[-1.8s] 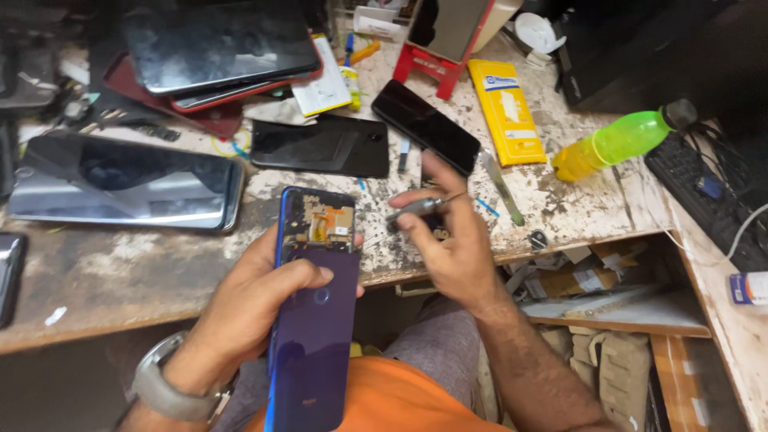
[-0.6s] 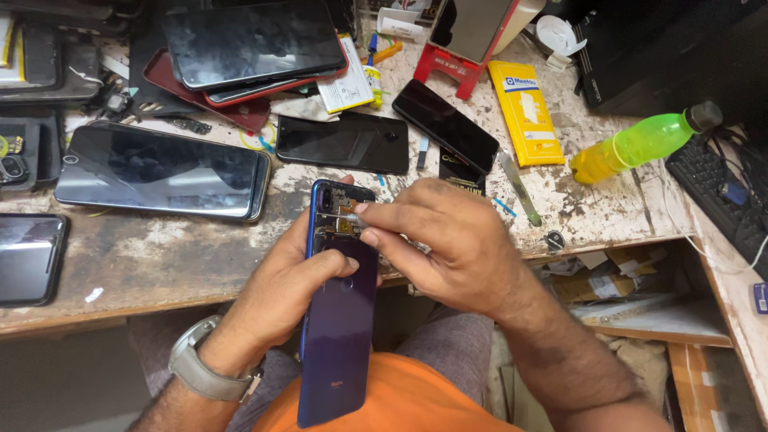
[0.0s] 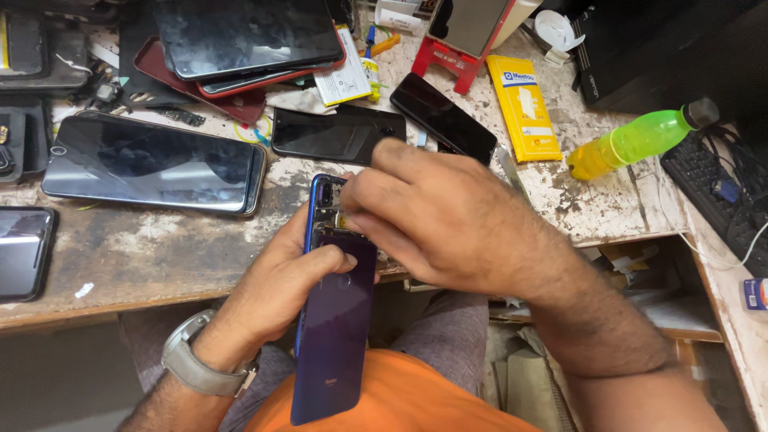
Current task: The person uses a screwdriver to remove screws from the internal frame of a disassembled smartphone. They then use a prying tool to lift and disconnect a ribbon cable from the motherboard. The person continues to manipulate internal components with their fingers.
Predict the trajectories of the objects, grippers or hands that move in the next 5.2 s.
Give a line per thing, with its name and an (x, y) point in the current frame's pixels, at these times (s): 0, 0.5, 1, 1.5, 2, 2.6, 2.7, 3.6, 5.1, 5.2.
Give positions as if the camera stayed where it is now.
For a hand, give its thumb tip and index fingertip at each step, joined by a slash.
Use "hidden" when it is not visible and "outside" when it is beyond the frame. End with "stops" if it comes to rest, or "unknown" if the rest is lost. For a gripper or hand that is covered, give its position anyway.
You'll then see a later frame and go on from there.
right hand: (351, 231)/(355, 200) (361, 230)/(367, 188) (369, 227)/(354, 207) (370, 229)/(359, 204) (356, 235)/(339, 200) (358, 236)/(352, 207) (353, 235)/(353, 198) (358, 236)/(358, 186) (406, 210)/(391, 192) (404, 210)/(390, 193)

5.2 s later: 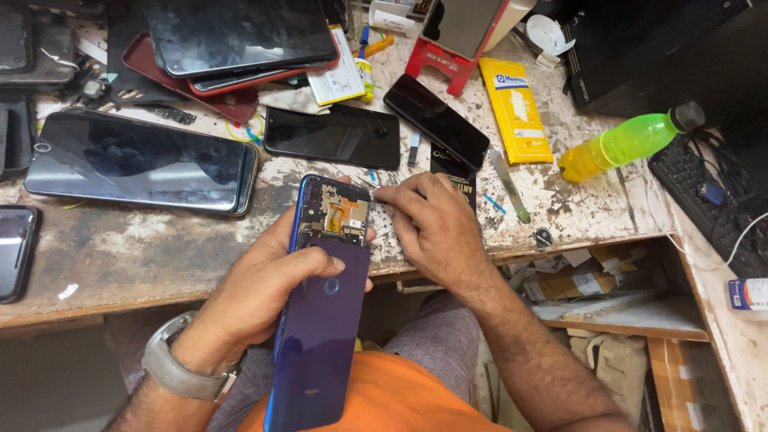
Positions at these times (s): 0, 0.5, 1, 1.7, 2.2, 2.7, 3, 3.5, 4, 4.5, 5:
blue smartphone with loose purple back cover: (320, 305) (319, 304) (320, 311) (325, 310) (304, 285) (314, 291) (320, 303) (326, 314) (324, 318) (322, 324) (318, 323)
silver precision screwdriver: hidden (377, 197) hidden hidden (408, 207) stops
flat metal prying tool: (509, 186) (509, 186) (509, 186) (509, 186) (509, 186) (506, 172) (505, 164) (415, 202) (369, 202) (375, 201) (368, 203)
left hand: (331, 263)/(349, 218) (330, 264)/(351, 220) (328, 266)/(342, 218) (332, 263)/(346, 227) (310, 271)/(326, 205) (323, 280)/(339, 219) (336, 276)/(367, 219) (339, 290)/(371, 231) (343, 293)/(376, 234) (340, 296)/(375, 248) (340, 300)/(377, 250)
right hand: (397, 211)/(383, 194) (386, 199)/(375, 179) (313, 229)/(306, 195) (328, 237)/(314, 201) (425, 176)/(429, 160) (498, 170)/(513, 163) (504, 174)/(516, 161) (402, 198)/(394, 188) (377, 205)/(373, 194) (360, 203)/(361, 205) (361, 205)/(363, 207)

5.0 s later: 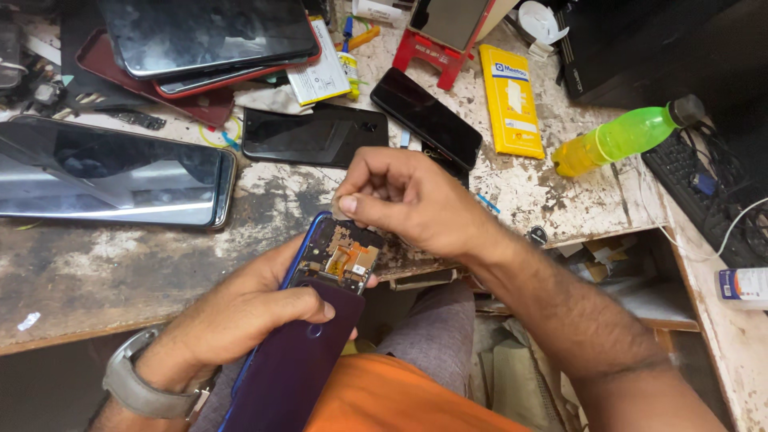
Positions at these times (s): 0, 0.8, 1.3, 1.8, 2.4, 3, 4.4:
flat metal prying tool: (350, 205) (342, 209) (339, 213) (341, 218) (331, 214) (329, 217) hidden
right hand: (343, 207)/(346, 208) (335, 212)/(337, 213) (342, 205)/(342, 203) (338, 217)/(339, 216) (333, 211)/(335, 207) (325, 215)/(332, 205) (339, 217)/(340, 208)

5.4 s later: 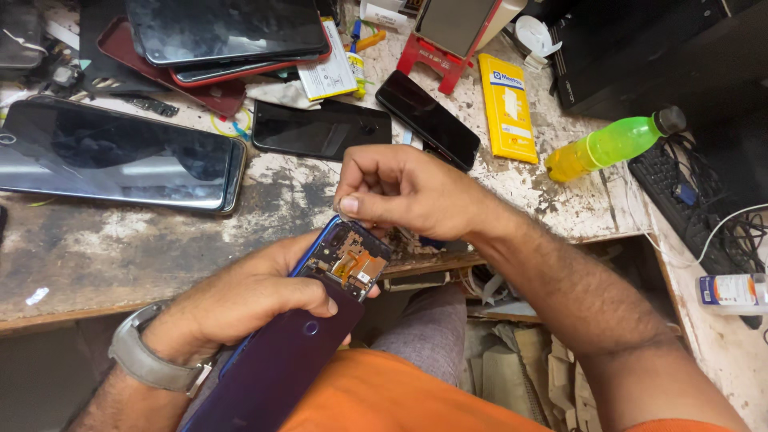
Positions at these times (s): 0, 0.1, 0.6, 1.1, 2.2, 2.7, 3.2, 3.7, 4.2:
blue smartphone with loose purple back cover: (294, 331) (294, 334) (297, 321) (305, 311) (301, 317) (303, 315) (305, 317) stops
flat metal prying tool: (346, 212) (345, 215) (376, 173) (411, 228) (414, 220) (411, 216) (397, 210) (394, 212) (387, 213)
left hand: (326, 302)/(367, 273) (328, 304)/(368, 274) (324, 296)/(369, 238) (324, 282)/(357, 234) (325, 291)/(365, 243) (329, 290)/(366, 231) (331, 286)/(365, 238) (331, 287)/(366, 239) (332, 289)/(366, 232)
right hand: (340, 206)/(347, 209) (342, 207)/(347, 210) (380, 172)/(374, 171) (380, 234)/(384, 209) (383, 235)/(387, 229) (379, 239)/(382, 223) (360, 228)/(362, 220) (357, 226)/(361, 216) (351, 224)/(356, 215)

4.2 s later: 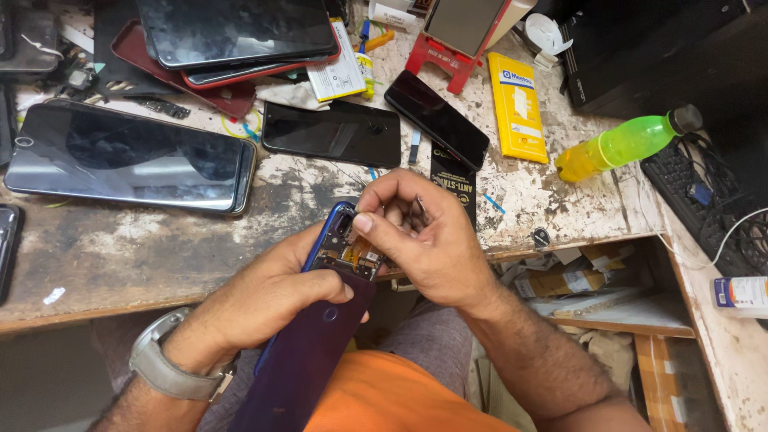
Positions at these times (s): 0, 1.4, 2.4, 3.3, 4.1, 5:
blue smartphone with loose purple back cover: (312, 320) (309, 322) (312, 320) (310, 324) (310, 326) (308, 297)
flat metal prying tool: (396, 214) (387, 205) (393, 222) (386, 206) (388, 206) (457, 188)
left hand: (340, 289)/(374, 232) (337, 289)/(369, 246) (339, 285)/(364, 249) (342, 291)/(371, 255) (344, 292)/(374, 254) (318, 266)/(341, 209)
right hand: (360, 224)/(364, 215) (357, 224)/(352, 206) (351, 232)/(356, 208) (354, 228)/(361, 219) (360, 230)/(369, 222) (451, 197)/(462, 178)

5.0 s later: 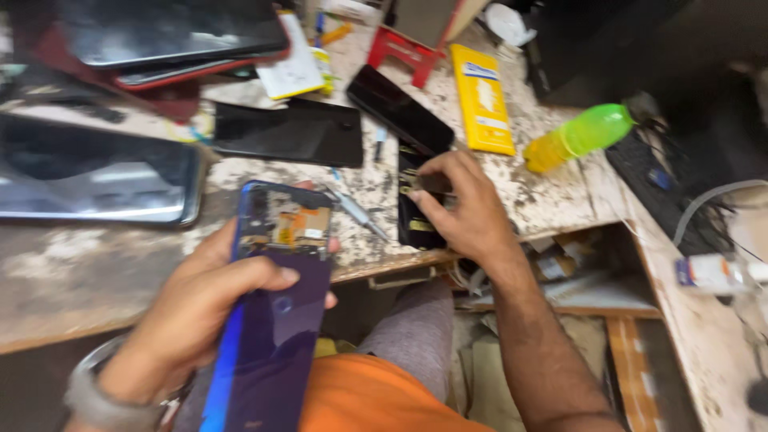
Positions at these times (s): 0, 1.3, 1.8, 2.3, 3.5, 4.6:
blue smartphone with loose purple back cover: (271, 310) (278, 320) (280, 322) (280, 323) (298, 298) (285, 319)
silver precision screwdriver: (356, 212) (416, 166) (325, 240) (334, 242) (496, 195) (492, 200)
flat metal prying tool: (426, 186) hidden (427, 187) (427, 187) (427, 187) (363, 172)
left hand: (280, 277)/(304, 215) (293, 274)/(313, 228) (297, 275)/(314, 215) (297, 276)/(315, 223) (301, 264)/(334, 222) (299, 283)/(333, 240)
right hand: (418, 196)/(429, 176) (402, 178)/(426, 140) (323, 257)/(354, 226) (335, 255)/(367, 228) (482, 197)/(502, 194) (368, 176)/(361, 166)

